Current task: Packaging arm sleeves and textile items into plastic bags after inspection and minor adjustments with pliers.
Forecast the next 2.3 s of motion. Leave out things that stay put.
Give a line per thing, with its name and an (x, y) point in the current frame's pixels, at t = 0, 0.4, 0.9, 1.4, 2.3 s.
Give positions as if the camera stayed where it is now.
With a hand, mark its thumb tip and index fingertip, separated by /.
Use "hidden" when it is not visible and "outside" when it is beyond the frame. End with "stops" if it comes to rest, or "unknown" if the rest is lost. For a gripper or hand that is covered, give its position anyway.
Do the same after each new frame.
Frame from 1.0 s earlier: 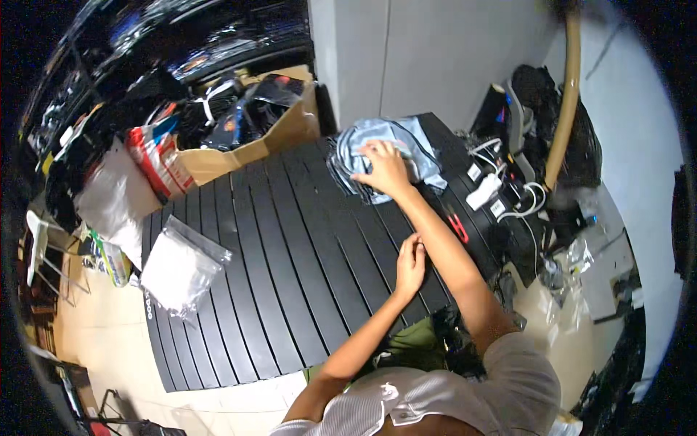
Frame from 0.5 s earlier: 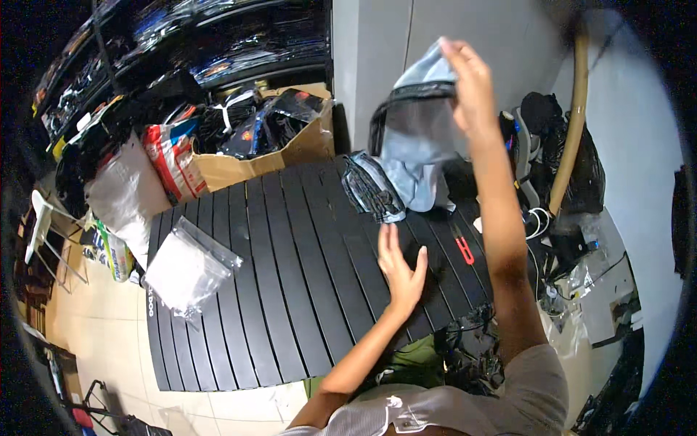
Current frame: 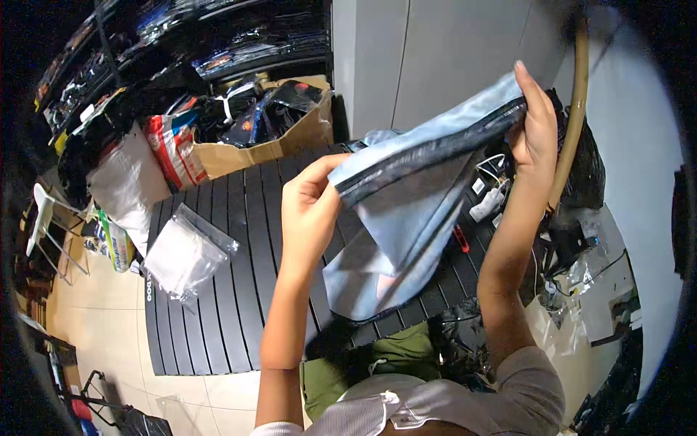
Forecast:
light blue arm sleeve with black cuff: (408, 207) (348, 212) (331, 266) (334, 298) (360, 306)
left hand: (348, 171)/(362, 161) (280, 263)/(307, 267) (253, 309)/(248, 309) (265, 330)/(260, 335) (269, 314)/(265, 310)
right hand: (518, 66)/(510, 68) (297, 116)/(298, 119) (418, 224)/(432, 215) (452, 228)/(443, 227) (471, 238)/(466, 241)

